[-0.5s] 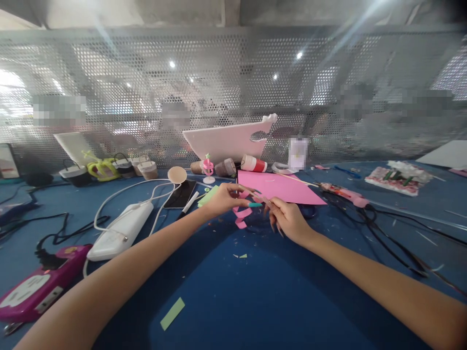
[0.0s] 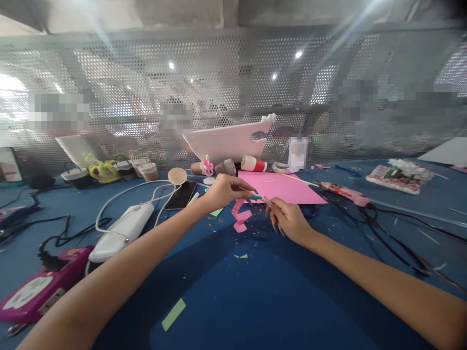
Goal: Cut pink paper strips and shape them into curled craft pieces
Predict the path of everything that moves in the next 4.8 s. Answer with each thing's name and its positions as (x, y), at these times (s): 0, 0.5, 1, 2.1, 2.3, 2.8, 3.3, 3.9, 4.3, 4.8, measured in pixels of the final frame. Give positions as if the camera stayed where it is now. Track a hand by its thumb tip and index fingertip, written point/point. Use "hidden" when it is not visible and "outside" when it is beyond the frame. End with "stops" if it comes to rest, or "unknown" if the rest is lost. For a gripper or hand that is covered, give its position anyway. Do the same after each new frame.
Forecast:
curled pink paper strip: (241, 214) (243, 215) (245, 214) (246, 205) (244, 204) (245, 205) (238, 208) (248, 207) (256, 202) (265, 200)
thin wooden stick: (259, 196) (260, 198) (262, 197) (260, 191) (256, 192) (254, 201) (256, 202) (259, 198) (263, 200) (261, 206)
left hand: (252, 196)/(253, 190) (253, 197)/(254, 195) (254, 194)/(255, 193) (252, 196)/(254, 190) (251, 190)/(252, 191) (245, 193)/(252, 190) (245, 195)/(253, 192) (249, 196)/(258, 190) (249, 210)/(263, 190) (258, 200)/(257, 191)
right hand: (269, 202)/(268, 215) (269, 201)/(270, 215) (270, 200)/(272, 214) (273, 201)/(270, 206) (269, 205)/(266, 206) (267, 208)/(262, 211) (264, 208)/(265, 214) (263, 206)/(268, 214) (264, 205)/(270, 213) (260, 208)/(262, 212)

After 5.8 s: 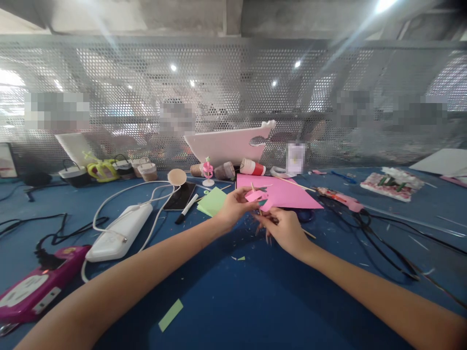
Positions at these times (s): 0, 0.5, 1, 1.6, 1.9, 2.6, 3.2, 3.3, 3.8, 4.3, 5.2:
curled pink paper strip: (257, 197) (258, 195) (260, 194) (259, 196) (257, 202) (256, 211) (253, 202) (254, 202) (257, 207) (253, 202) (248, 199)
thin wooden stick: (258, 202) (256, 197) (265, 192) (260, 192) (260, 193) (252, 204) (257, 213) (259, 214) (260, 220) (257, 217) (252, 205)
left hand: (262, 204)/(257, 191) (259, 201)/(262, 191) (249, 189)/(252, 182) (267, 210)/(270, 192) (257, 193)/(267, 192) (261, 197)/(260, 191) (264, 201)/(255, 198) (264, 201)/(256, 198) (264, 207)/(261, 202) (260, 200)/(257, 197) (248, 189)/(242, 192)
right hand: (254, 215)/(258, 222) (257, 213)/(253, 222) (263, 204)/(261, 213) (261, 210)/(265, 212) (261, 208)/(263, 216) (252, 224)/(257, 222) (265, 202)/(262, 213) (267, 199)/(264, 210) (264, 201)/(267, 205) (263, 204)/(270, 201) (264, 210)/(255, 210)

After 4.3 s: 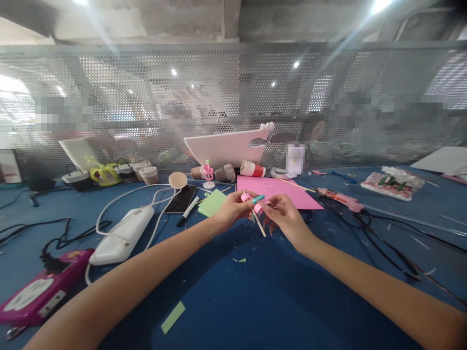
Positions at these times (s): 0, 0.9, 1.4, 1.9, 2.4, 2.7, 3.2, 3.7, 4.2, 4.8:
thin wooden stick: (257, 219) (252, 207) (253, 206) (254, 198) (254, 214) (259, 213) stops
left hand: (259, 202)/(257, 199) (248, 191)/(242, 195) (247, 190)/(238, 193) (244, 190)/(239, 193) (253, 197)/(247, 198) (258, 206)/(253, 197) (255, 203)/(249, 194) (253, 200)/(250, 197) (250, 197)/(249, 198) (248, 202)/(245, 193)
right hand: (262, 206)/(269, 202) (264, 211)/(255, 212) (268, 206)/(260, 202) (272, 215)/(253, 207) (269, 207)/(258, 199) (267, 210)/(259, 208) (260, 211)/(255, 212) (258, 212)/(259, 213) (264, 208)/(265, 212) (268, 207)/(265, 208)

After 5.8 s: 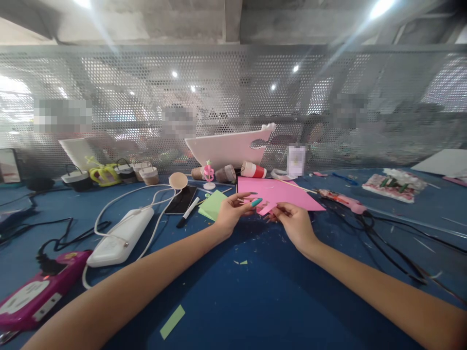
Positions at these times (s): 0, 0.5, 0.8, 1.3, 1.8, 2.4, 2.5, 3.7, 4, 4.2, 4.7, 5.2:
left hand: (258, 203)/(253, 195) (258, 200)/(259, 190) (255, 199)/(255, 196) (253, 198)/(252, 198) (251, 197)/(248, 195) (246, 192)/(251, 192) (244, 192)/(247, 193) (255, 206)/(247, 190) (255, 203)/(247, 190) (254, 202)/(247, 191) (254, 204)/(249, 188) (258, 209)/(252, 196)
right hand: (271, 205)/(270, 207) (267, 208)/(267, 210) (264, 211)/(269, 213) (269, 207)/(270, 211) (260, 216)/(261, 213) (266, 209)/(267, 212) (266, 209)/(267, 212) (264, 212)/(266, 215) (263, 212)/(266, 215) (263, 213)/(265, 215) stops

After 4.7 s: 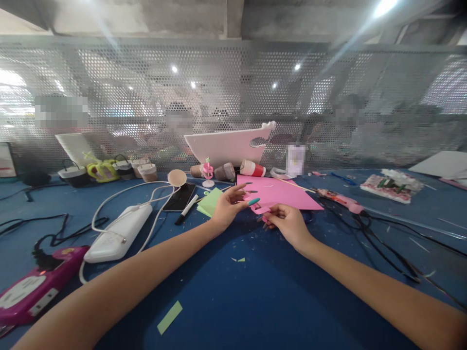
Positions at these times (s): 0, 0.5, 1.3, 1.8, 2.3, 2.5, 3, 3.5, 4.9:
curled pink paper strip: (259, 208) (260, 211) (257, 207) (258, 210) (257, 213) stops
left hand: (253, 202)/(248, 186) (257, 207)/(251, 195) (253, 202)/(244, 182) (257, 207)/(250, 182) (257, 202)/(250, 182) (259, 205)/(253, 185) (257, 203)/(252, 189) (256, 203)/(252, 189) (261, 208)/(256, 196)

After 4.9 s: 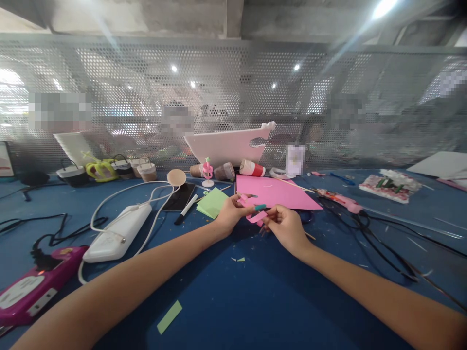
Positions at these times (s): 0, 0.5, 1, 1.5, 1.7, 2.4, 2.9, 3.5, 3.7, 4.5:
curled pink paper strip: (255, 214) (259, 205) (255, 208) (252, 204) (252, 205) (257, 206) (245, 205) (255, 201) (253, 196) (246, 198)
thin wooden stick: (257, 210) (258, 203) (255, 211) (254, 209) (254, 209) (252, 197) (252, 211) (254, 202) (253, 198) (257, 206)
left hand: (261, 208)/(255, 196) (260, 214)/(258, 197) (261, 209)/(256, 195) (257, 205)/(253, 195) (260, 208)/(255, 192) (261, 231)/(268, 195) (261, 215)/(261, 197) (257, 215)/(261, 198) (256, 211)/(257, 196) (254, 210)/(258, 194)
right hand: (258, 215)/(266, 219) (260, 210)/(269, 215) (257, 215)/(262, 216) (256, 215)/(262, 214) (255, 219)/(262, 213) (260, 214)/(261, 215) (257, 218)/(253, 214) (261, 210)/(262, 206) (263, 208)/(264, 205) (258, 212)/(262, 210)

